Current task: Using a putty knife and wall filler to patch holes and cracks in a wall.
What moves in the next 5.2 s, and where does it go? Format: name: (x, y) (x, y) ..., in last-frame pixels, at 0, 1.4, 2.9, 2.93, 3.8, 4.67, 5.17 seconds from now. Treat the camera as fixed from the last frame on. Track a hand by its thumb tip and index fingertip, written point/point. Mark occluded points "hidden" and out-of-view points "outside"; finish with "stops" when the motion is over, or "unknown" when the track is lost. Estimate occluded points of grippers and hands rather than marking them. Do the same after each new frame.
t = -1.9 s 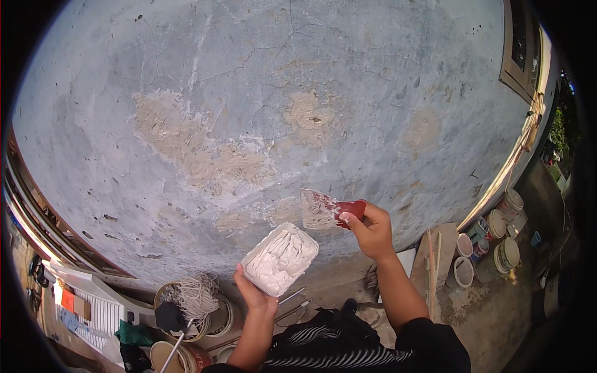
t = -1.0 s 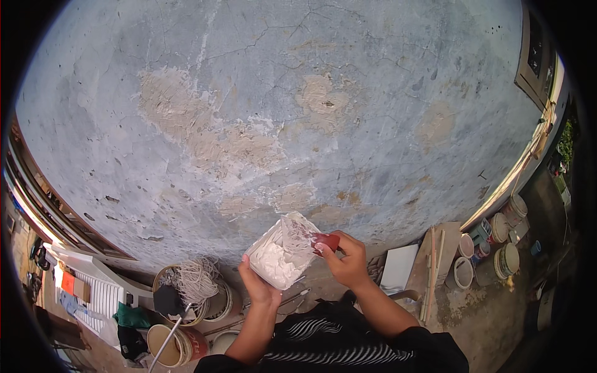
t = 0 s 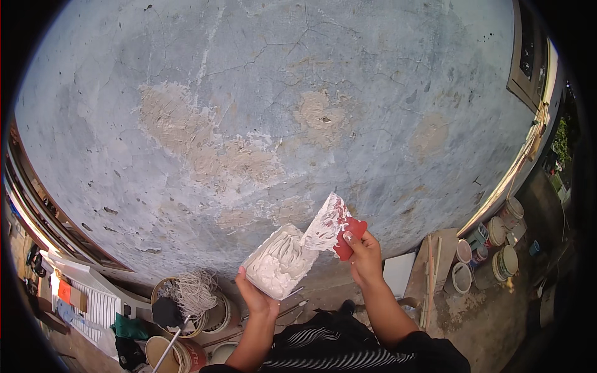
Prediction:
rectangular plastic tub of white wall filler: (281, 261) (268, 260) hidden hidden (267, 264) (272, 266) (288, 265)
red plastic putty knife: (336, 228) (308, 157) (382, 135) (383, 134) (280, 150) (379, 174) (326, 230)
left hand: (239, 267)/(260, 251) (227, 267)/(248, 250) unknown
right hand: (348, 233)/(345, 224) (315, 179)/(317, 183) (387, 145)/(392, 147) (388, 146)/(394, 149) (284, 173)/(285, 173) (392, 176)/(393, 173) (336, 240)/(338, 238)

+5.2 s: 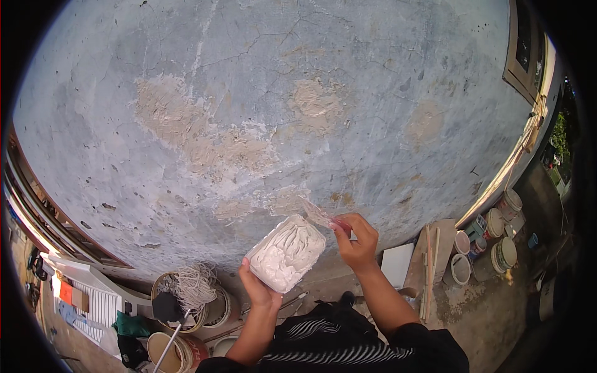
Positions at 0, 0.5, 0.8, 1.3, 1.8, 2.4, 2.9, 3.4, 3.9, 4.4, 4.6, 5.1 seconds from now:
rectangular plastic tub of white wall filler: (285, 254) (280, 254) (277, 254) (280, 261) (280, 261) (269, 255) (264, 247) (263, 248) (256, 251) (259, 251) stops
red plastic putty knife: (323, 217) (319, 238) (350, 210) (325, 211) (323, 214) (327, 229) (330, 234) (351, 178) (375, 142) (364, 140) (361, 142) (371, 147)
right hand: (332, 228)/(335, 225) (327, 243)/(331, 241) (357, 218)/(360, 216) (339, 201)/(337, 197) (334, 210)/(335, 206) (338, 223)/(336, 217) (339, 223)/(337, 217) (366, 174)/(365, 163) (386, 146)/(391, 141) (371, 152)/(376, 152) (368, 153)/(372, 155) (385, 150)/(388, 146)

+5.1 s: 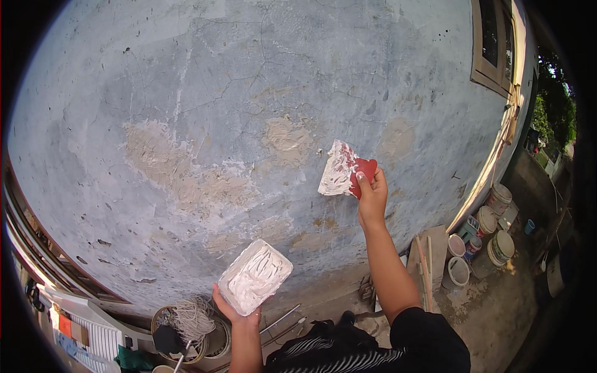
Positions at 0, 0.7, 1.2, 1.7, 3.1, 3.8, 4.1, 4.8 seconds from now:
rectangular plastic tub of white wall filler: (254, 277) (263, 269) (261, 274) (257, 277) (257, 279) (252, 283) (255, 282) (267, 284)
red plastic putty knife: (346, 172) (337, 171) (289, 162) (286, 184) (285, 139) (330, 161) (291, 141) (307, 158)
left hand: (212, 286)/(238, 266) (219, 276)/(246, 259) (218, 282)/(243, 263) (214, 286)/(239, 267) (214, 288)/(239, 270) (210, 294)/(234, 274) (212, 292)/(236, 273) (222, 290)/(249, 273)
right hand: (359, 173)/(362, 168) (349, 174)/(353, 171) (286, 185)/(286, 179) (292, 203)/(292, 197) (290, 147)/(300, 151) (342, 166)/(344, 161) (302, 144)/(308, 143) (318, 164)/(320, 160)

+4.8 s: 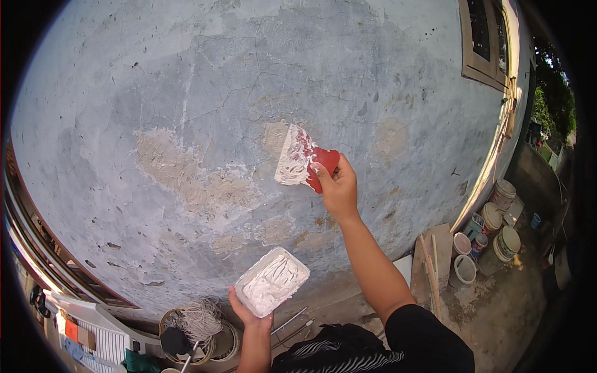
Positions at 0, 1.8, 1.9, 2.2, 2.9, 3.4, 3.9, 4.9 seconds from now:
rectangular plastic tub of white wall filler: (271, 282) (375, 287) (376, 286) (380, 284) (376, 282) (355, 298) (332, 311) (266, 337)
red plastic putty knife: (305, 159) (400, 283) (400, 285) (402, 271) (385, 294) (372, 288) (359, 279) (306, 306)
left hand: (228, 288)/(254, 272) (342, 299)/(356, 282) (343, 299)/(356, 282) (348, 297)/(363, 280) (345, 294)/(358, 278) (324, 316)/(336, 296) (301, 329)/(312, 308) (231, 349)/(248, 330)
right hand: (315, 165)/(318, 161) (411, 287)/(408, 282) (412, 286)/(409, 281) (415, 273)/(411, 270) (400, 300)/(395, 294) (384, 286)/(378, 283) (373, 279)/(370, 275) (317, 307)/(313, 301)

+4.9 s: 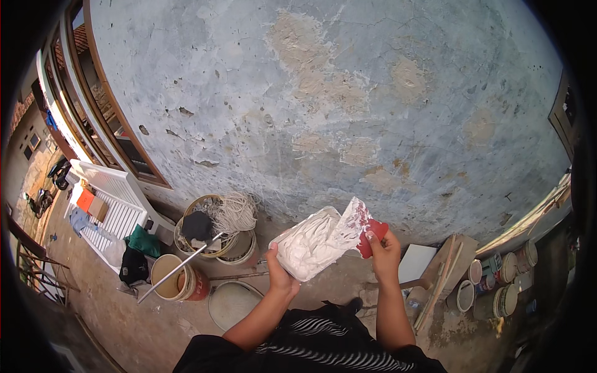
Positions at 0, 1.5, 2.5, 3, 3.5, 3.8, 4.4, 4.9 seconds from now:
rectangular plastic tub of white wall filler: (310, 243) (407, 198) (402, 189) (407, 195) (411, 204) (414, 212) (397, 220) (392, 220)
red plastic putty knife: (360, 228) (439, 201) (437, 212) (452, 186) (438, 196) (447, 193) (452, 218) (441, 219)
left hand: (271, 242)/(294, 231) (383, 185)/(394, 188) (378, 181)/(388, 179) (385, 191)/(391, 185) (391, 203)/(396, 194) (391, 209)/(397, 197) (374, 217)/(383, 211) (374, 215)/(381, 211)
right hand: (369, 233)/(368, 226) (449, 211)/(447, 202) (451, 219)/(445, 214) (461, 192)/(457, 185) (446, 198)/(441, 194) (455, 195)/(451, 192) (456, 223)/(456, 217) (448, 221)/(449, 219)

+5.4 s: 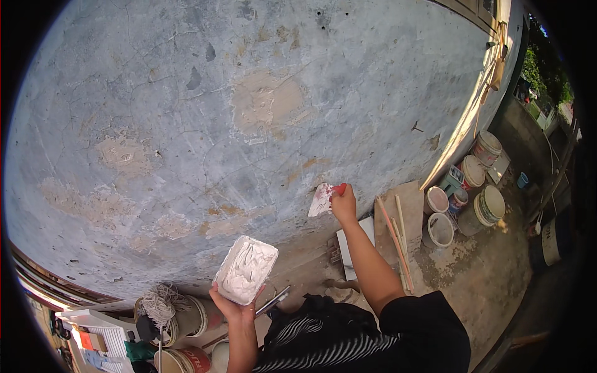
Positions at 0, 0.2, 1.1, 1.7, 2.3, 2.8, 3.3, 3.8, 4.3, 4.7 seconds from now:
red plastic putty knife: (326, 198) (327, 200) (325, 200) (329, 199) (329, 201) (326, 202) (319, 209) (311, 216) (314, 212) (317, 206)
right hand: (335, 192)/(338, 189) (335, 196)/(337, 194) (334, 194)/(337, 192) (338, 198)/(342, 193) (336, 199)/(342, 192) (333, 201)/(339, 194) (328, 208)/(331, 204) (320, 211)/(321, 207) (323, 212)/(323, 207) (326, 205)/(326, 201)

